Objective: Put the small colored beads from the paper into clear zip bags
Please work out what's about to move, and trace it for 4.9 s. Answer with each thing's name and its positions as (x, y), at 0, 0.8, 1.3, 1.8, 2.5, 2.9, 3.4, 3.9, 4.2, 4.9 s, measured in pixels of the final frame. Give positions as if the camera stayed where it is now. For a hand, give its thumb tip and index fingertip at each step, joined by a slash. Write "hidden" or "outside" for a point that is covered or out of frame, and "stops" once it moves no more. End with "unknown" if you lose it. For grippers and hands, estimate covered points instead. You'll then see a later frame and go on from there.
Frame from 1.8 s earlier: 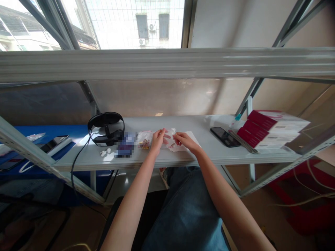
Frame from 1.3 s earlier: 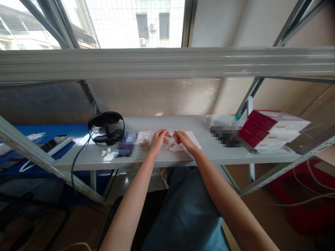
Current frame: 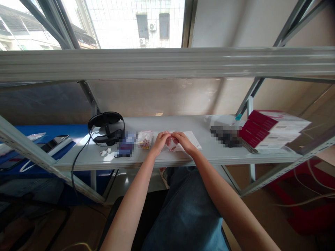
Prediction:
clear zip bag with red beads: (171, 142) (172, 142) (171, 141) (173, 139) (169, 128) (163, 129) (146, 135) (140, 136) (142, 136) (145, 135)
left hand: (171, 134)/(170, 139) (171, 133)/(170, 139) (168, 131)/(168, 138) (169, 131)/(170, 136) (164, 130)/(161, 127) (173, 137)/(171, 138) (148, 137)/(143, 135) (135, 136)/(133, 133) (136, 139)/(136, 135) (168, 134)/(169, 132)
right hand: (172, 134)/(175, 140) (173, 133)/(175, 140) (175, 132)/(176, 139) (179, 127)/(179, 134) (172, 129)/(171, 127) (168, 129)/(168, 126) (154, 130)/(153, 128) (145, 136)/(143, 131) (146, 137)/(145, 133) (179, 125)/(176, 126)

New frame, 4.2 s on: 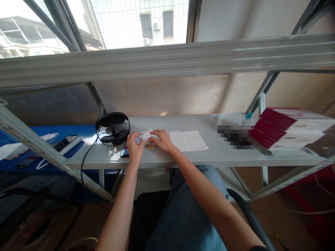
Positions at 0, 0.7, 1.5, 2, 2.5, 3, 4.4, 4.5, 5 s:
left hand: (141, 139)/(140, 135) (173, 134)/(173, 132) (174, 136)/(174, 134) (175, 140)/(176, 137) (171, 141)/(175, 138) (172, 141)/(175, 138) (175, 139)/(175, 137) stops
right hand: (151, 137)/(149, 133) (183, 125)/(181, 126) (183, 127)/(180, 129) (186, 127)/(182, 128) (186, 129)/(185, 132) (191, 128)/(189, 131) stops

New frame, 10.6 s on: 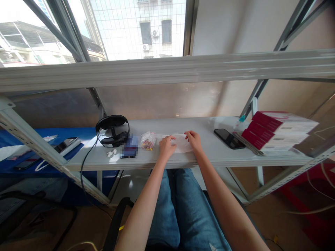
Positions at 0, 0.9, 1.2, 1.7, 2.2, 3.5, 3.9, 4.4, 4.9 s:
clear zip bag with red beads: (149, 137) (149, 137) (148, 137) (149, 138) (172, 136) stops
left hand: (174, 145)/(176, 140) (167, 141)/(168, 137) (148, 142)/(146, 139) (147, 140)/(147, 139) (165, 130)/(165, 130) (177, 136)/(177, 137) (176, 136)/(176, 137) stops
right hand: (186, 132)/(184, 135) (188, 131)/(186, 134) (188, 131)/(186, 134) (189, 131)/(186, 134) (183, 132)/(179, 133) (178, 138)/(177, 137) (178, 138)/(175, 138) (179, 139)/(177, 139) (180, 137)/(178, 137)

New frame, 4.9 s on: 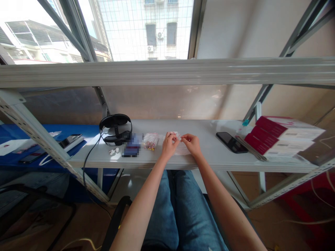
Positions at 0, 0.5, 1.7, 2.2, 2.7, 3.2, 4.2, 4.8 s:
clear zip bag with red beads: (175, 138) (178, 140) (174, 138) (183, 131) (200, 130) (180, 135) (180, 133) (181, 133)
left hand: (177, 139)/(177, 140) (176, 137)/(174, 136) (175, 136)/(172, 131) (176, 135)/(172, 130) (177, 135)/(175, 133) (176, 134)/(178, 135) stops
right hand: (182, 139)/(181, 139) (185, 137)/(183, 136) (178, 131)/(175, 137) (193, 128)/(186, 128) (206, 129)/(198, 131) (189, 129)/(182, 131) (189, 129)/(182, 130) (190, 129)/(185, 134)

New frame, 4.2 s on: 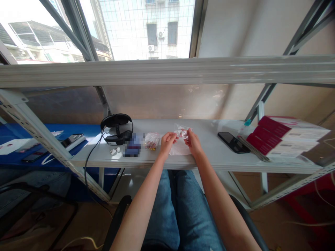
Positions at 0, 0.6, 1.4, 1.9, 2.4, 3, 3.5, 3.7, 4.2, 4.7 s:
clear zip bag with red beads: (181, 133) (182, 133) (176, 136) (168, 135) (165, 134) (165, 134) (170, 135) (175, 132) (173, 132) (173, 130)
left hand: (176, 134)/(177, 136) (176, 133)/(178, 136) (174, 133)/(174, 135) (168, 131)/(169, 134) (168, 131)/(168, 133) (168, 131)/(168, 134) (168, 131)/(169, 133) (172, 133)/(171, 133) (168, 132)/(164, 130) (169, 132)/(167, 131)
right hand: (190, 128)/(183, 130) (191, 128)/(186, 134) (184, 130)/(186, 139) (177, 133)/(180, 140) (174, 140)/(175, 141) (172, 140)/(174, 142) (177, 134)/(175, 136) (185, 127)/(177, 130) (178, 131)/(177, 134) (178, 128)/(177, 129)

